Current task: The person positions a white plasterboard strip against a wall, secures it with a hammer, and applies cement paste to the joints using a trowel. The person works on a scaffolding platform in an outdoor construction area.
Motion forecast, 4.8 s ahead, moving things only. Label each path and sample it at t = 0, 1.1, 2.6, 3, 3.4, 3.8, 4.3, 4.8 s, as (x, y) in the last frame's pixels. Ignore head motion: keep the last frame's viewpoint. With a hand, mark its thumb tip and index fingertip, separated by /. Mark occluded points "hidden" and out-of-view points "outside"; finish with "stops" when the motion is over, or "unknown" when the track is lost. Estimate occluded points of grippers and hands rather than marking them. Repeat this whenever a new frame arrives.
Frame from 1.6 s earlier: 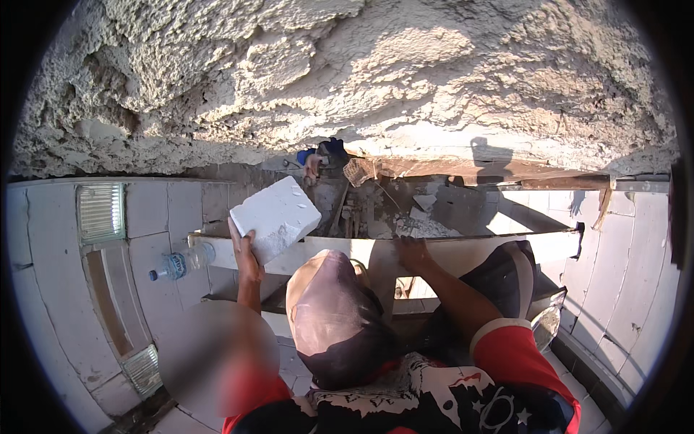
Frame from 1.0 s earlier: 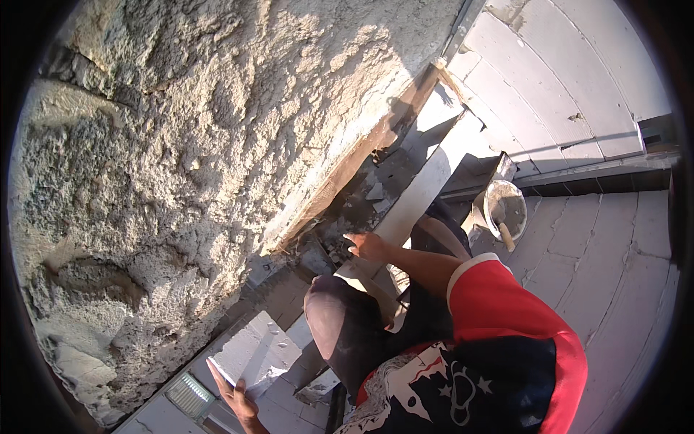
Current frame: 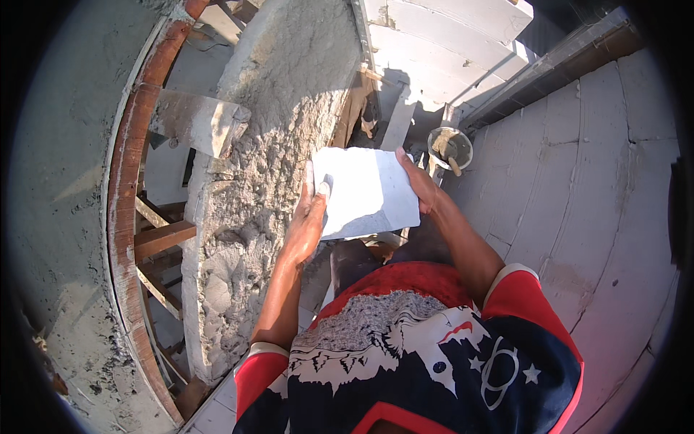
small white concrete block: (364, 193) outside (570, 8) (571, 14) (571, 12) (571, 16) (561, 26) (551, 31)
left hand: (326, 196)/(309, 172) outside (577, 5)/outside (578, 12)/(575, 6) (582, 15)/(578, 6) (581, 17)/(578, 8) (566, 27)/(565, 17) (554, 27)/(561, 16)
right hand: (400, 151)/(376, 169) (564, 51)/(540, 38) (601, 82)/(605, 87) (614, 55)/(613, 63) (620, 53)/(611, 58) (620, 50)/(610, 55) (617, 49)/(605, 50) (615, 38)/(592, 36)

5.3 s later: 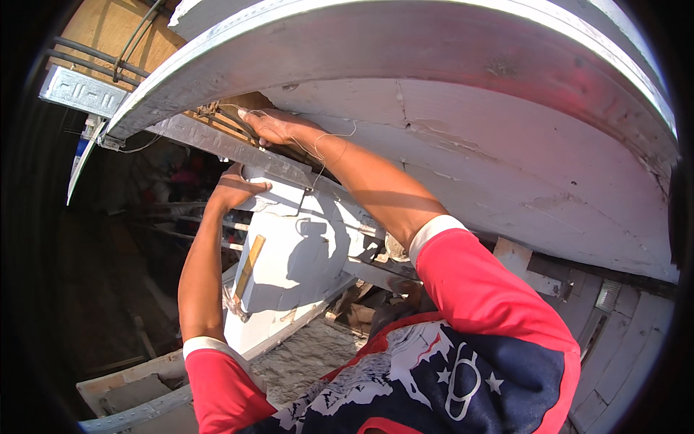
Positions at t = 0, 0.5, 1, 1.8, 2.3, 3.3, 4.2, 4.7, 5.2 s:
small white concrete block: (276, 192) (277, 196) (270, 182) (272, 162) (295, 171) (268, 168) (194, 194) (237, 309) (382, 312)
left hand: (270, 187)/(250, 165) (269, 190)/(246, 171) (270, 184)/(246, 161) (282, 188)/(260, 154) (300, 197)/(284, 172) (274, 191)/(253, 168) (194, 211)/(179, 185) (236, 337)/(210, 330) (376, 328)/(375, 331)
right hand: (239, 111)/(247, 132) (234, 133)/(233, 119) (248, 106)/(261, 125) (258, 101)/(267, 93) (249, 100)/(264, 98) (265, 110)/(272, 103) (270, 98)/(285, 93) (306, 144)/(307, 126) (423, 240)/(420, 229)

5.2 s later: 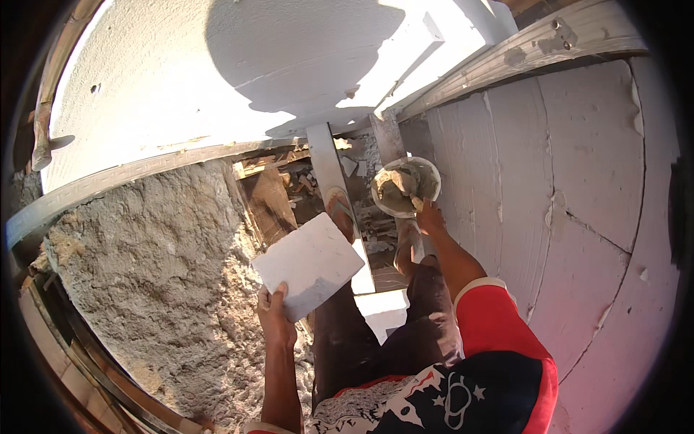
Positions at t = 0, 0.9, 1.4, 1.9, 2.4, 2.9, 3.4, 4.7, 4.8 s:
small white concrete block: (308, 266) (339, 234) (305, 253) (283, 272) (274, 273) (267, 281) (269, 282) (283, 313) (281, 308)
mortar trowel with wooden handle: (411, 193) (402, 202) (424, 192) (449, 94) (415, 108) (402, 179) (390, 152) (404, 200) (406, 203)
left hand: (282, 285)/(276, 276) (326, 241)/(311, 241) (293, 260)/(279, 259) (269, 280)/(253, 278) (258, 280)/(242, 272) (251, 287)/(235, 278) (253, 290)/(236, 281) (271, 327)/(258, 325) (269, 323)/(256, 321)
right hand: (416, 212)/(424, 197) (416, 220)/(418, 212) (439, 264)/(434, 245) (436, 233)/(462, 180) (405, 224)/(438, 173) (373, 267)/(414, 223) (370, 276)/(419, 214) (421, 212)/(419, 207) (427, 215)/(423, 211)

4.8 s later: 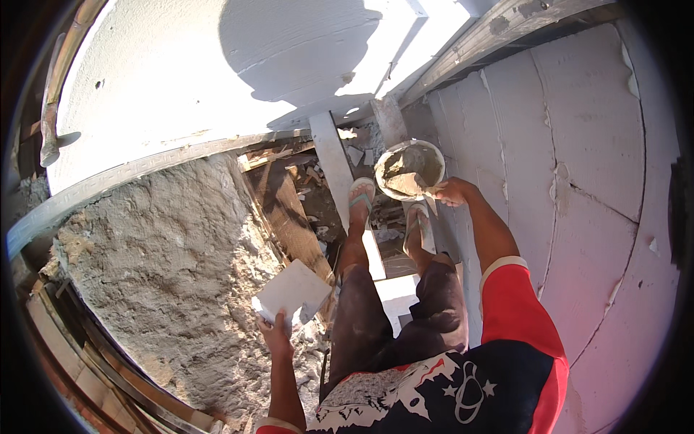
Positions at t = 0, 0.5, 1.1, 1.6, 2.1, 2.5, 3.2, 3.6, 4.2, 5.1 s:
small white concrete block: (292, 296) (273, 279) (248, 267) (254, 257) (261, 262) (265, 269) hidden hidden hidden hidden
mortar trowel with wooden handle: (413, 187) (461, 164) (424, 100) (422, 93) (426, 104) (414, 190) (400, 178) stops
left hand: (280, 312)/(267, 311) (263, 290)/(250, 287) (237, 278)/(223, 275) (240, 267)/(226, 263) (251, 281)/(225, 260) (261, 301)/(223, 261) unknown
right hand: (434, 198)/(431, 194) (440, 260)/(460, 230) (371, 163)/(410, 147) (394, 171)/(423, 141) (409, 198)/(438, 168) (406, 226)/(422, 203) (435, 223)/(447, 204) (517, 165)/(534, 135) unknown

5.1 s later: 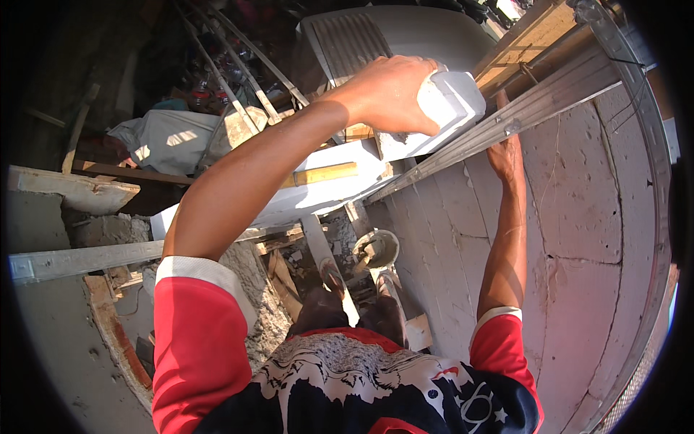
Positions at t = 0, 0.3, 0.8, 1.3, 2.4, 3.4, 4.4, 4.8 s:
small white concrete block: (434, 113) (445, 115) (444, 127) (434, 140) (423, 161) (419, 148) (411, 151) (409, 151)
claw hammer with wooden handle: (304, 177) (304, 177) (304, 177) (304, 177) (304, 177) (304, 177) (346, 279) (386, 245)
left hand: (431, 124)/(430, 73) (442, 125)/(433, 84) (427, 138)/(419, 99) (416, 152)/(415, 107) (403, 158)/(405, 116) (350, 102)/(349, 81) (403, 165)/(390, 128) (396, 163)/(397, 115)
right hand: (481, 123)/(499, 93) (482, 126)/(492, 101) (476, 126)/(487, 99) (470, 121)/(474, 107) (467, 110)/(473, 89) (432, 193)/(439, 175) (363, 307)/(365, 302) (372, 251)/(366, 252)

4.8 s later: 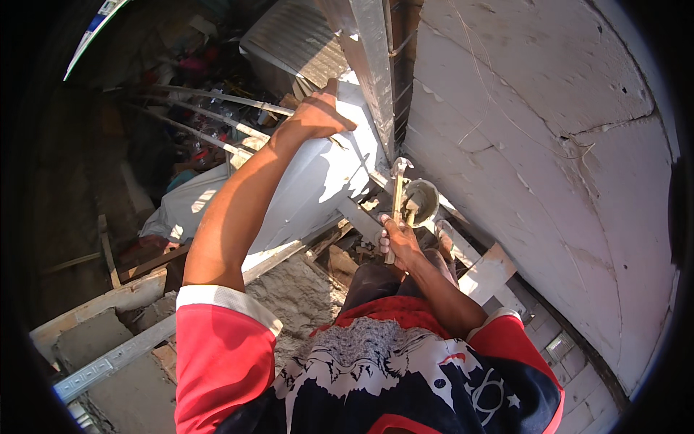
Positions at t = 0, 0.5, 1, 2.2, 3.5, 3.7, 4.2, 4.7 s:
claw hammer with wooden handle: (396, 204) (370, 190) (396, 196) (410, 122) (408, 126) (415, 123) (395, 118) (394, 125)
left hand: (350, 126)/(327, 81) (353, 128)/(332, 87) (359, 127)/(329, 89) (335, 121)/(339, 120) (343, 117)/(338, 108) (341, 115)/(337, 109) (336, 113)/(333, 112) (334, 113)/(330, 113)
right hand: (385, 217)/(382, 220) (357, 192)/(346, 190) (394, 235)/(390, 226) (401, 169)/(409, 156) (401, 168)/(413, 157) (399, 165)/(409, 152) (395, 160)/(403, 144) (392, 168)/(401, 154)

